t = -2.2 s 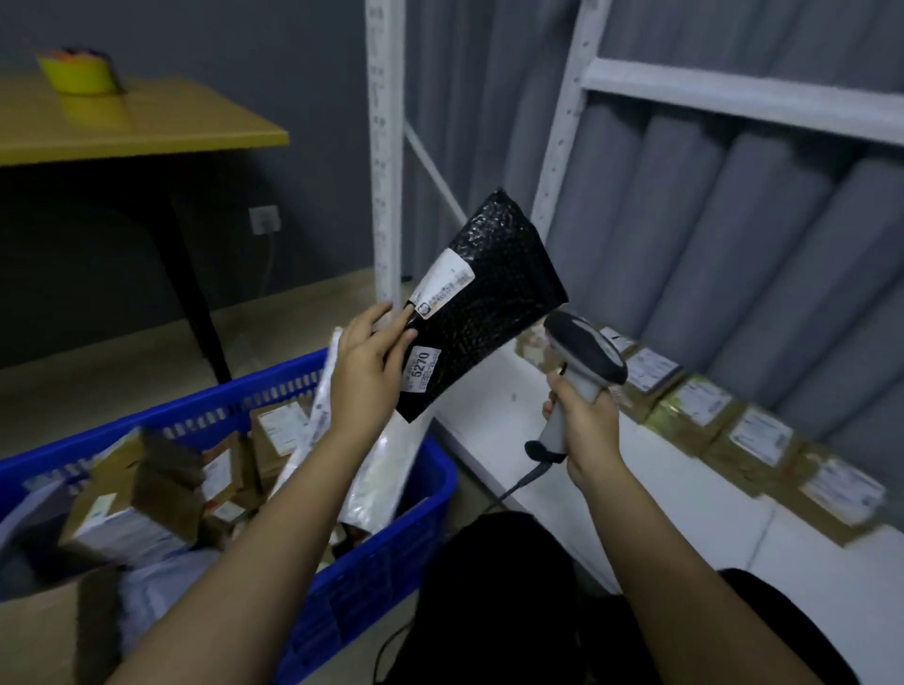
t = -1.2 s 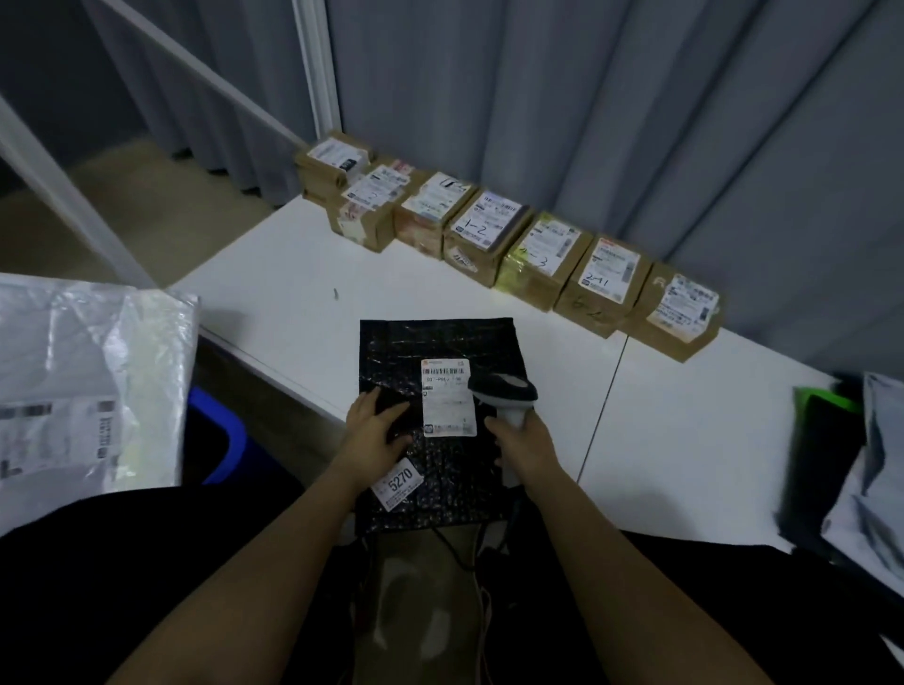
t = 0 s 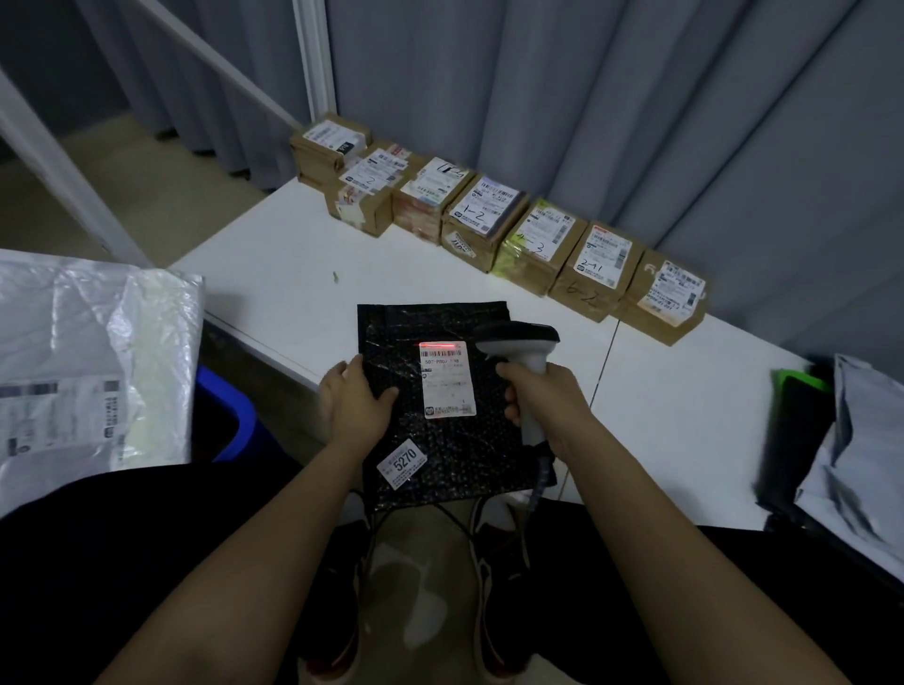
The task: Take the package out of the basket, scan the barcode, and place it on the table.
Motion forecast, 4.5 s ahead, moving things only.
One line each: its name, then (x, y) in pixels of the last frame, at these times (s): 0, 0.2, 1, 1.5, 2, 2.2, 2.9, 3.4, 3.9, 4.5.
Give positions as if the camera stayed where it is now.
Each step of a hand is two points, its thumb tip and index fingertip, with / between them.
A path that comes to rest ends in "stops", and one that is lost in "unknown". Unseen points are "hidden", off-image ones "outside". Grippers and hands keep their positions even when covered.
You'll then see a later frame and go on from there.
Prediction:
handheld barcode scanner: (520, 356) (474, 351) (481, 316) outside (898, 362) (878, 367) (811, 357) (747, 269) (124, 250) (30, 326)
black plastic mailer: (441, 401) (438, 403) (479, 366) (825, 413) (839, 457) (835, 460) (856, 469) (848, 459) stops
white plastic mailer: (92, 374) (92, 374) (92, 374) (92, 374) (92, 374) (92, 374) (92, 374) (92, 374) (92, 374) (60, 397)
left hand: (392, 388)/(365, 359) (429, 361)/(442, 369) (488, 343)/(488, 329) (895, 375)/(892, 347) (897, 397)/(870, 360) (876, 401)/(848, 371) (801, 389)/(790, 374) (772, 310)/(758, 285) (88, 306)/(127, 255) outside
right hand: (499, 368)/(506, 380) (463, 375)/(468, 359) (548, 347)/(537, 339) outside outside (802, 525)/(834, 489) (830, 507)/(829, 460) (776, 350)/(746, 308) (134, 324)/(126, 277) (18, 368)/(30, 353)

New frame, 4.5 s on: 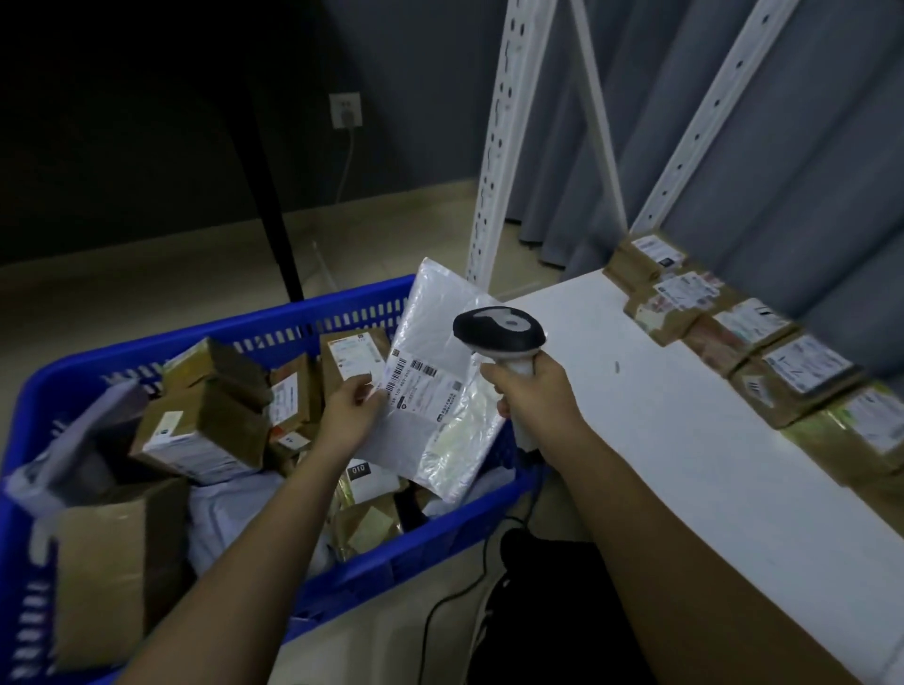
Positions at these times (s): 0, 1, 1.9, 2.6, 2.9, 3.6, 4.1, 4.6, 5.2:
handheld barcode scanner: (504, 345) (494, 369) (623, 343) outside outside (828, 477) outside outside outside
white plastic mailer: (435, 381) (402, 369) (498, 307) (825, 539) (820, 582) (706, 529) outside outside outside
left hand: (382, 391)/(376, 380) (351, 342)/(365, 342) (452, 307)/(465, 306) (829, 443)/(823, 436) (896, 554)/(897, 545) (809, 513)/(803, 501) outside outside outside
right hand: (485, 368)/(493, 361) (478, 399)/(495, 382) (587, 352)/(599, 355) outside outside (828, 532)/(825, 537) outside outside outside

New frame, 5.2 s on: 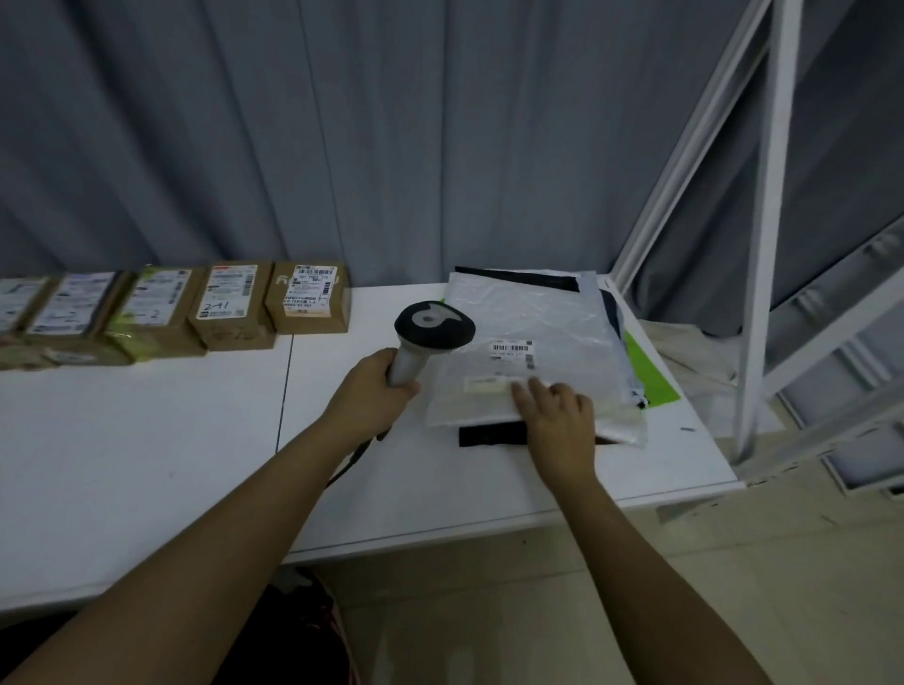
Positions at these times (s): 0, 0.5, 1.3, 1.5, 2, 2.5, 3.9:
handheld barcode scanner: (427, 339) (338, 320) outside outside outside outside outside
white plastic mailer: (534, 353) (529, 318) stops
left hand: (416, 379)/(413, 371) (332, 371)/(326, 344) outside outside outside outside outside
right hand: (538, 414)/(526, 389) (397, 389)/(396, 359) outside outside outside outside outside

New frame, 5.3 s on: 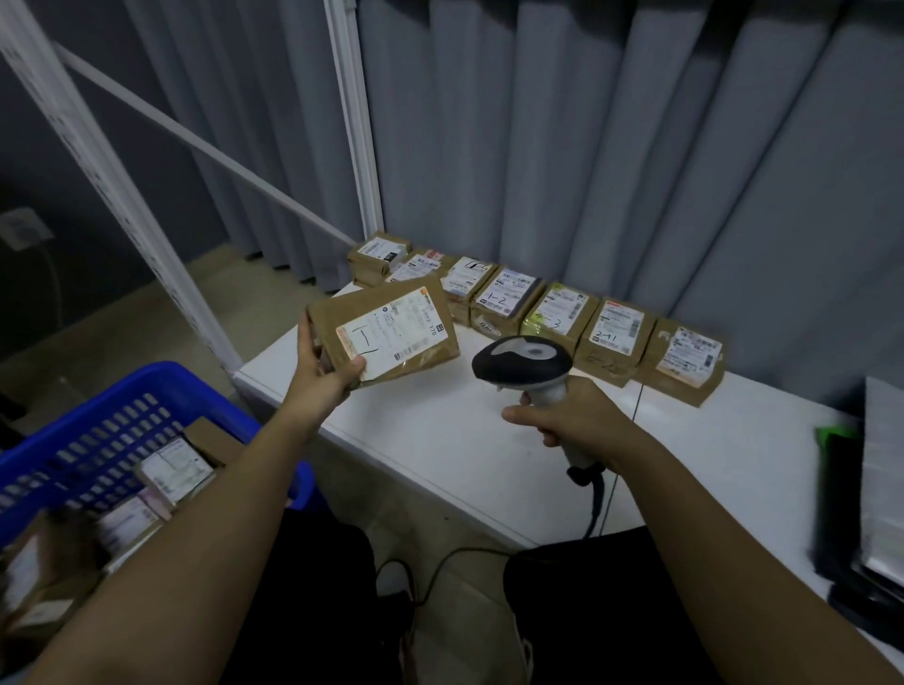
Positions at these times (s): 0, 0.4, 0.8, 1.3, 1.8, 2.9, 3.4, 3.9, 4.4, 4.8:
handheld barcode scanner: (531, 379) (541, 377) (552, 382) (515, 385) (457, 344) (252, 312) (253, 314) (271, 309) (316, 309) (186, 427)
cardboard box with orange-edged label: (386, 333) (390, 338) (462, 391) (486, 418) (494, 418) (320, 339) (331, 299) stops
left hand: (365, 361)/(306, 311) (371, 362)/(315, 312) (443, 395)/(399, 376) (500, 379)/(507, 386) (460, 360)/(458, 347) (264, 325)/(256, 314) (264, 327)/(254, 318) (285, 322)/(276, 312) (320, 321)/(327, 315) (133, 481)/(160, 450)
right hand: (503, 409)/(519, 404) (515, 401)/(527, 398) (528, 400)/(537, 397) (519, 423)/(505, 395) (516, 469)/(524, 381) (324, 369)/(325, 321) (315, 319)/(328, 301) (309, 308)/(317, 302) (337, 332)/(326, 317) (162, 461)/(187, 424)

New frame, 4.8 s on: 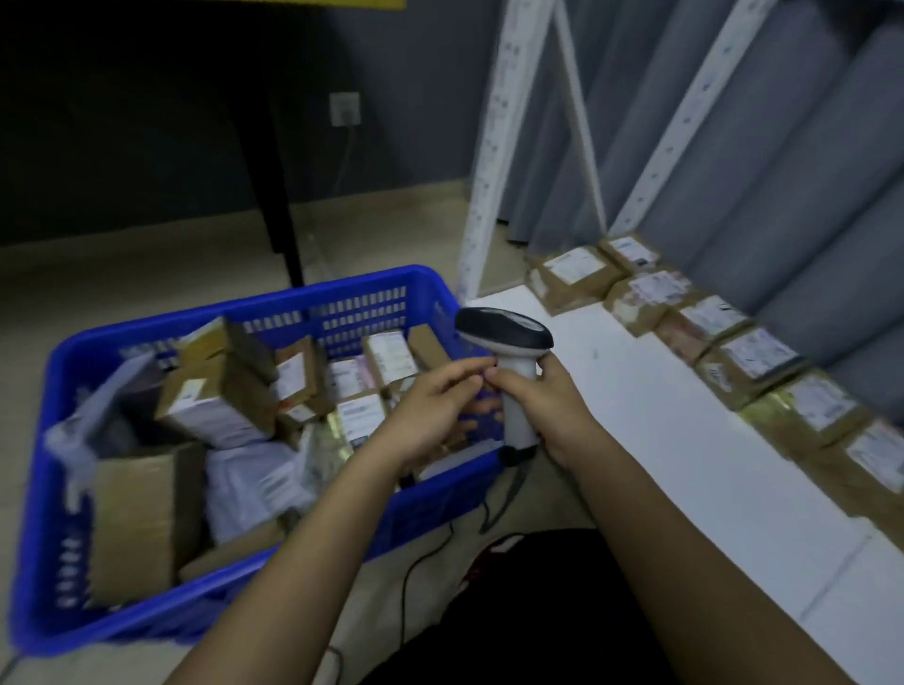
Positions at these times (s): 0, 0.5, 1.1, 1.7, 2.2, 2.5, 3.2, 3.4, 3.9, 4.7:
handheld barcode scanner: (508, 350) (330, 408) (436, 326) (827, 369) (759, 376) (747, 376) (736, 393) (726, 391) (675, 379) (627, 346)
cardboard box with blue-marked label: (216, 403) (182, 408) (300, 345) (700, 377) (684, 350) (638, 345) (605, 339) (592, 338) (547, 322) (518, 294)
left hand: (476, 376)/(497, 361) (213, 396)/(149, 383) (290, 328)/(244, 319) (702, 341)/(627, 334) (645, 344)/(622, 345) (618, 358)/(589, 337) (593, 354)/(563, 331) (578, 346)/(547, 335) (548, 326)/(542, 307) (507, 332)/(526, 296)
right hand: (488, 369)/(502, 347) (313, 433)/(333, 406) (409, 350)/(419, 346) (760, 364)/(787, 367) (730, 367)/(735, 366) (719, 376)/(718, 379) (690, 395)/(702, 415) (686, 391)/(690, 403) (644, 379)/(650, 393) (601, 351)/(607, 361)

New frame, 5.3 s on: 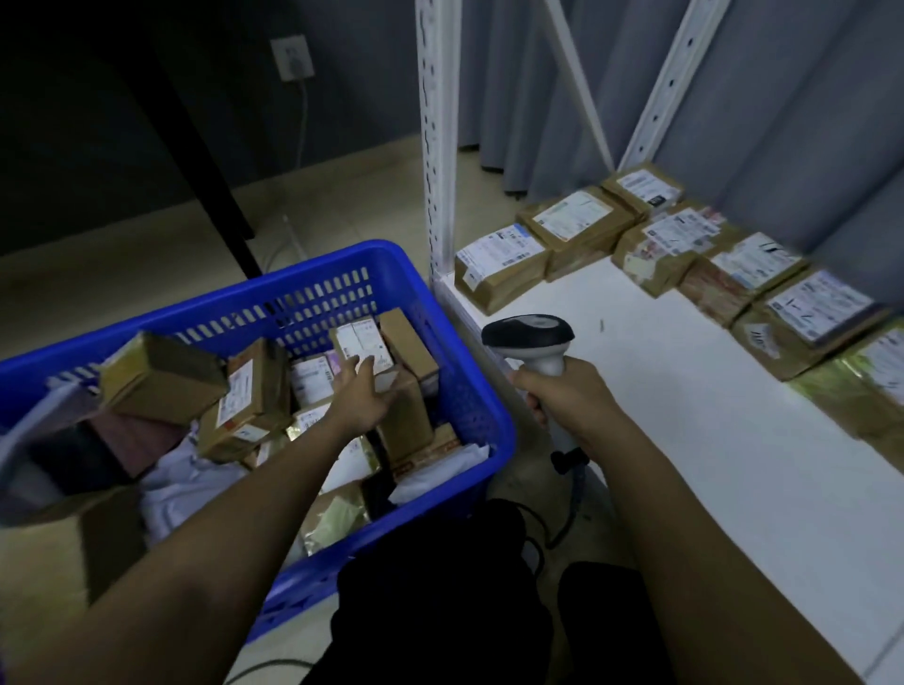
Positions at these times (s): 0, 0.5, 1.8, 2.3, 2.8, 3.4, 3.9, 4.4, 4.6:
handheld barcode scanner: (533, 350) (526, 352) (835, 359) (839, 361) (768, 347) (773, 386) (777, 391) (764, 388) (748, 384)
cardboard box marked 4-3: (401, 411) (404, 412) (708, 346) (700, 354) (678, 326) (599, 325) (612, 354) (614, 359) (616, 347)
left hand: (395, 389)/(366, 354) (412, 430)/(383, 396) (685, 321)/(619, 320) (651, 332)/(605, 281) (653, 348)/(601, 275) (583, 348)/(546, 273) (596, 358)/(558, 342) (591, 375)/(582, 344) (584, 380)/(585, 347)
right hand: (511, 374)/(525, 388) (506, 375)/(514, 385) (769, 351)/(781, 355) (764, 364)/(782, 366) (719, 352)/(732, 349) (705, 395)/(729, 420) (725, 393)/(735, 411) (719, 388)/(731, 405) (706, 389)/(718, 405)

